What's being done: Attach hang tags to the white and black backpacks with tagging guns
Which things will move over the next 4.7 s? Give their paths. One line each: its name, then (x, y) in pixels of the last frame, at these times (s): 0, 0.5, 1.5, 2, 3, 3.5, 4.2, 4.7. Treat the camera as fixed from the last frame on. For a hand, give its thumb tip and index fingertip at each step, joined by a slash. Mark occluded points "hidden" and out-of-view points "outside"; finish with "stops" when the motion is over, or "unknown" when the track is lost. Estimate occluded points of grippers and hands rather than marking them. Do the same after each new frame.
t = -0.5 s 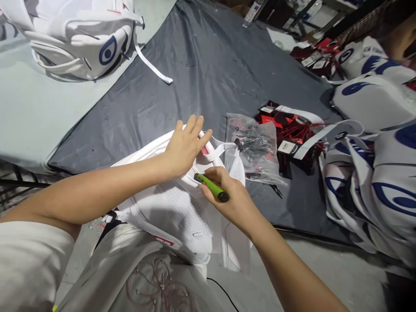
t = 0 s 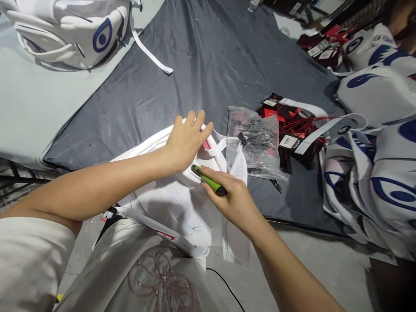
green and black handheld tool: (209, 181) (205, 179) (204, 180) (207, 184) (191, 171) (186, 164) (187, 162) (191, 165)
left hand: (194, 148)/(210, 124) (194, 147)/(209, 124) (195, 146)/(209, 124) (175, 159)/(206, 117) (167, 147)/(192, 112) stops
right hand: (204, 182)/(196, 171) (204, 183)/(191, 174) (205, 182)/(191, 172) (202, 184)/(190, 170) (185, 172)/(180, 157) (182, 165)/(176, 153) (181, 160)/(177, 153) (187, 165)/(182, 155)

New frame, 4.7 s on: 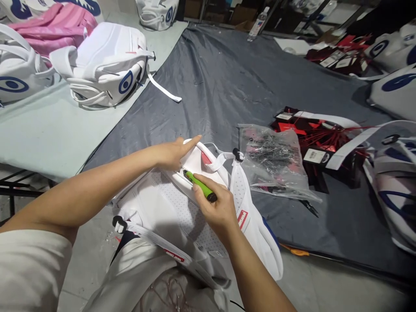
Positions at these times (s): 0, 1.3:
right hand: (196, 185)/(191, 176) (192, 186)/(184, 173)

